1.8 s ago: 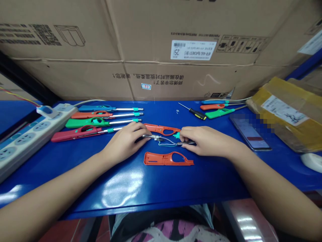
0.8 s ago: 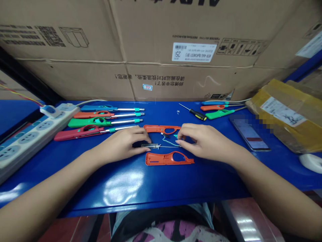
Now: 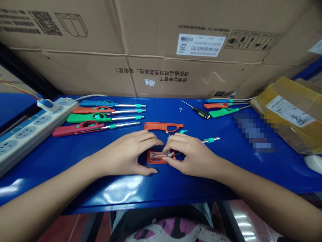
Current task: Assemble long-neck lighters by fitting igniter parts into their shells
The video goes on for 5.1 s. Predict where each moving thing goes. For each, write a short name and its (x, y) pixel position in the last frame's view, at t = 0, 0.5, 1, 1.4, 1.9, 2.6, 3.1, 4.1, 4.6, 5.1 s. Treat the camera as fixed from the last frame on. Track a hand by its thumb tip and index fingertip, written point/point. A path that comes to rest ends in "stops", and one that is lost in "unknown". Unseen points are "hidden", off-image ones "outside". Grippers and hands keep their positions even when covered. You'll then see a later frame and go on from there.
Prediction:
orange lighter shell half (inner side up): (166, 158) (166, 159) (169, 157) (171, 156) (171, 154) (167, 148) (166, 147) (166, 150) stops
igniter assembly with gas tank, wires and metal neck: (169, 154) (167, 157) (170, 155) (173, 150) (173, 148) (172, 144) (171, 144) (171, 150) stops
left hand: (157, 171)/(164, 149) (156, 163)/(160, 158) (159, 154)/(164, 150) (160, 163)/(162, 159) (158, 158)/(162, 155) (157, 154)/(160, 151) (156, 154)/(160, 150) (158, 155)/(165, 151) stops
right hand: (165, 157)/(165, 157) (163, 162)/(162, 160) (176, 145)/(171, 145) (178, 136)/(175, 135) (175, 137)/(175, 137) (179, 137)/(177, 135) (181, 138)/(176, 138) (176, 147)/(170, 149) stops

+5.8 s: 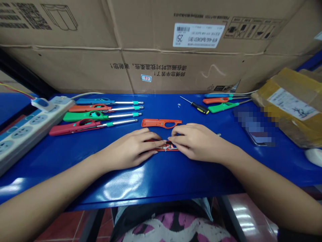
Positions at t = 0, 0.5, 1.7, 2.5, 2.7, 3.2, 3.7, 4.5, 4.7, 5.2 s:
orange lighter shell half (inner side up): (165, 147) (165, 147) (162, 144) (159, 145) (159, 145) (164, 145) (171, 147) (163, 141) (163, 138) (163, 138)
igniter assembly with gas tank, wires and metal neck: (169, 147) (169, 147) (168, 146) (164, 147) (163, 146) (167, 147) (176, 147) (177, 143) stops
left hand: (157, 151)/(168, 146) (155, 151)/(168, 146) (158, 149)/(160, 144) (157, 150)/(162, 142) (157, 151)/(162, 142) (156, 150)/(162, 140) (155, 154)/(173, 147) (151, 149)/(164, 143) (160, 157)/(174, 144) (160, 157)/(172, 145)
right hand: (175, 144)/(173, 145) (174, 145)/(172, 144) (163, 150)/(159, 146) (165, 149)/(158, 146) (165, 149)/(159, 146) (165, 141)/(161, 143) (178, 139)/(176, 140) (179, 140)/(178, 142) (176, 142)/(176, 141) (177, 144)/(177, 146)

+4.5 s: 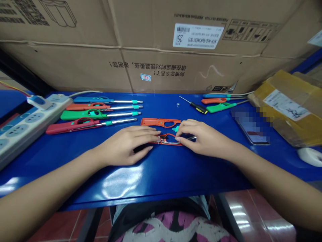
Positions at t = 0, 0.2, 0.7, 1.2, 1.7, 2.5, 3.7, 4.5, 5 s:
left hand: (151, 148)/(164, 142) (159, 156)/(173, 144) (159, 156)/(172, 144) (160, 155)/(173, 142) (159, 156)/(172, 142) (160, 155)/(171, 140) (160, 155)/(173, 145) stops
right hand: (178, 139)/(177, 141) (175, 141)/(175, 140) (176, 143)/(176, 145) (190, 142)/(184, 140) (188, 140)/(184, 142) (183, 138)/(179, 139) (179, 143)/(181, 140) (176, 143)/(174, 143) (177, 142)/(174, 142)

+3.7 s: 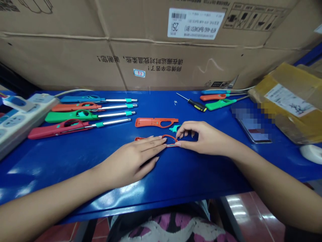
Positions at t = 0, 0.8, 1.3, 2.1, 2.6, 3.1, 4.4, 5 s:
orange lighter shell half (inner side up): (161, 141) (159, 141) (160, 141) (161, 146) (161, 146) (160, 147) (162, 150) (162, 150)
igniter assembly with gas tank, wires and metal neck: (175, 145) (172, 145) (172, 145) (175, 149) (174, 151) (173, 150) (173, 154) (173, 155)
left hand: (156, 159)/(170, 147) (157, 159)/(169, 148) (156, 159)/(170, 149) (156, 159)/(169, 153) (155, 159)/(168, 154) (155, 159)/(167, 153) (156, 161)/(170, 156) (157, 161)/(170, 157)
right hand: (176, 144)/(178, 142) (173, 144)/(171, 145) (174, 144)/(171, 144) (174, 151)/(170, 152) (174, 153)/(171, 154) (174, 148)/(172, 151) (173, 153)/(170, 156) (173, 154)/(170, 156)

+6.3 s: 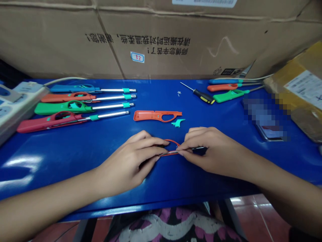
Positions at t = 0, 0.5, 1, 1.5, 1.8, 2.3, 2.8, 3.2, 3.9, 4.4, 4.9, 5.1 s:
igniter assembly with gas tank, wires and metal neck: (180, 151) (179, 152) (178, 155) (179, 154) (178, 154) (178, 155) (176, 156) (176, 156) (176, 157) (177, 158) (181, 155) (180, 155)
left hand: (158, 157)/(173, 153) (158, 157)/(172, 154) (158, 158)/(173, 156) (156, 161)/(173, 156) (157, 161)/(173, 156) (154, 163)/(172, 157) (156, 162)/(172, 158) (157, 161)/(173, 159) (158, 162)/(174, 160) (158, 163)/(175, 160) (159, 162)/(170, 157) (159, 161)/(169, 158)
right hand: (182, 151)/(177, 157) (178, 153)/(170, 156) (179, 153)/(175, 157) (177, 156)/(176, 155) (177, 153)/(175, 156) (179, 152)/(175, 156) (175, 153)/(175, 156) (176, 153)/(174, 157) (175, 154)/(174, 159) (177, 155)/(174, 159) (188, 152)/(185, 156) (185, 152)/(186, 152)

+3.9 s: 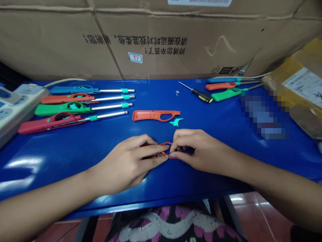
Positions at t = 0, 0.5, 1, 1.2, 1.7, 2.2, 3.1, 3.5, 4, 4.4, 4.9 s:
igniter assembly with gas tank, wires and metal neck: (174, 156) (175, 157) (179, 154) (178, 153) (176, 154) (178, 153) (189, 160) (188, 161) (189, 155) (188, 155) (189, 151)
small teal plastic trigger: (176, 122) (176, 122) (176, 122) (176, 122) (176, 122) (176, 122) (176, 122) (176, 124) (180, 126) stops
left hand: (156, 161)/(172, 159) (156, 162)/(173, 159) (157, 161)/(167, 156) (157, 160)/(167, 157) (142, 153)/(149, 149) (154, 161)/(169, 151) (156, 160)/(168, 158) (156, 160)/(169, 156) stops
right hand: (173, 153)/(172, 158) (175, 154)/(172, 157) (186, 151)/(183, 155) (183, 151)/(184, 151) (185, 155)/(189, 151) (185, 153)/(188, 152) (178, 132)/(177, 131) (179, 129)/(174, 124) (185, 132)/(179, 125) (184, 124)/(179, 127) (182, 125)/(180, 128)

